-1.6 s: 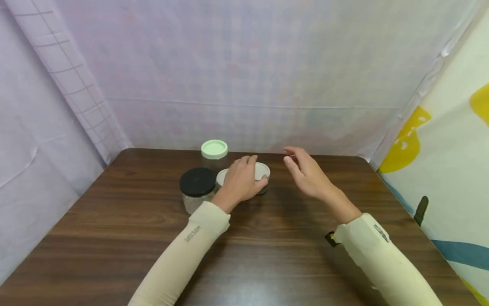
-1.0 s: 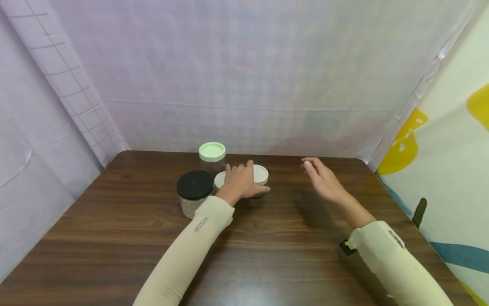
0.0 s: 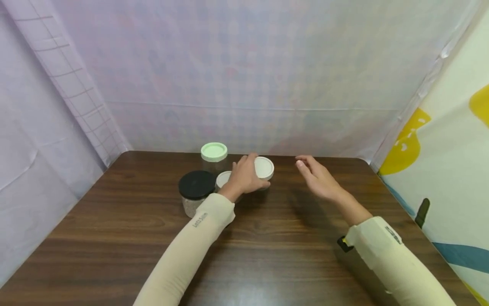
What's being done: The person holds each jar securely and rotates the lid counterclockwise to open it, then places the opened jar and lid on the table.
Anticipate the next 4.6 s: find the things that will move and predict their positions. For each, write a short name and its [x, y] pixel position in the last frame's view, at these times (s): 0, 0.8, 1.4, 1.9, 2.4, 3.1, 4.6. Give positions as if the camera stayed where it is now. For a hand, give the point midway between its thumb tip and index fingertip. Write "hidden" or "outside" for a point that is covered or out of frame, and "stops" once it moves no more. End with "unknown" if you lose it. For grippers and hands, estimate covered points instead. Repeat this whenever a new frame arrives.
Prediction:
small clear jar with dark contents: [262, 183] [273, 179] [271, 176] [271, 179] stops
white round lid: [263, 168] [274, 164] [273, 161] [274, 165] [275, 168] [273, 165] [273, 170]
left hand: [262, 168] [273, 161] [277, 171] [278, 173] [278, 176] stops
right hand: [294, 159] [265, 161] [265, 157] [264, 163] [266, 167] [266, 160] [265, 167]

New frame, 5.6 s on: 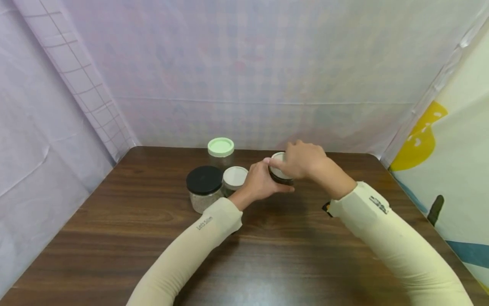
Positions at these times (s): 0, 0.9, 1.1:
white round lid: [280, 162] [281, 161] [287, 154]

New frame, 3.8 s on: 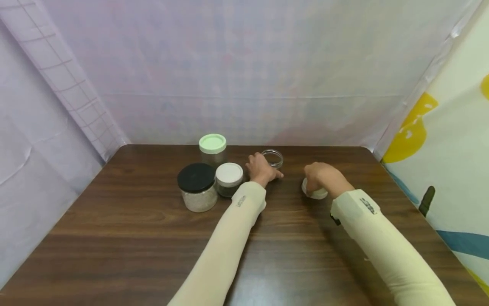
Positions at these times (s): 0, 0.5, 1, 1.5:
right hand: [307, 187] [308, 188] [304, 184] [299, 165]

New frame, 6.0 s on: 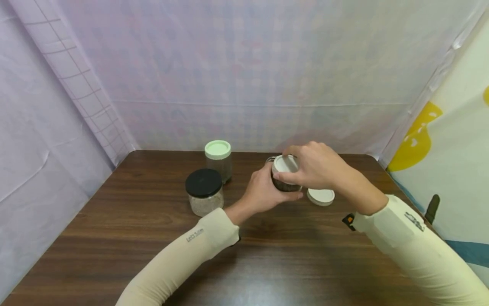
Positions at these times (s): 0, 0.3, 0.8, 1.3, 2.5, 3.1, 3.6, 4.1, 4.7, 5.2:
right hand: [277, 166] [276, 167] [273, 173] [275, 180] [273, 167] [273, 175] [276, 148] [273, 166] [274, 174] [274, 154]

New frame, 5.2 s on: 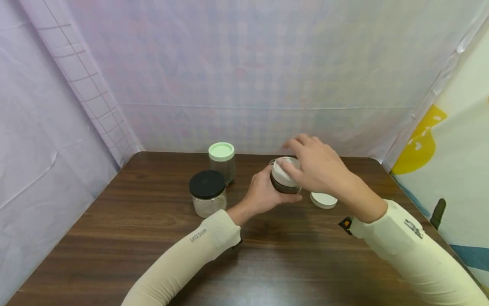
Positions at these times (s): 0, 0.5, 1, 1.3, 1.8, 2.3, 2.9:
small clear jar with brown contents: [284, 184] [283, 185] [282, 187] [282, 187] [283, 187] [277, 174] [260, 168]
white round lid: [287, 171] [286, 169] [286, 173] [286, 175] [289, 174] [304, 163] [326, 187]
left hand: [291, 179] [293, 182] [291, 180] [291, 178] [291, 181] [277, 175] [260, 168]
right hand: [277, 156] [276, 162] [275, 171] [278, 177] [282, 175] [298, 164] [319, 186]

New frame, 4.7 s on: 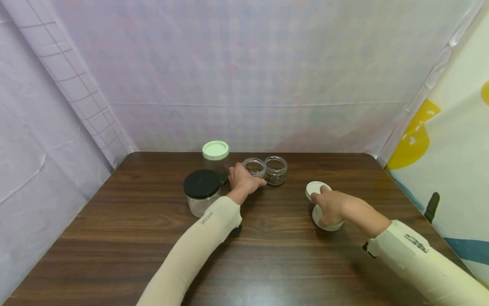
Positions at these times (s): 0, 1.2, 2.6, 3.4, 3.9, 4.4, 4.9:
left hand: [253, 173] [251, 175] [241, 188] [191, 182] [205, 198] [204, 196] [206, 194]
right hand: [316, 214] [316, 214] [302, 187] [299, 181] [298, 181] unknown

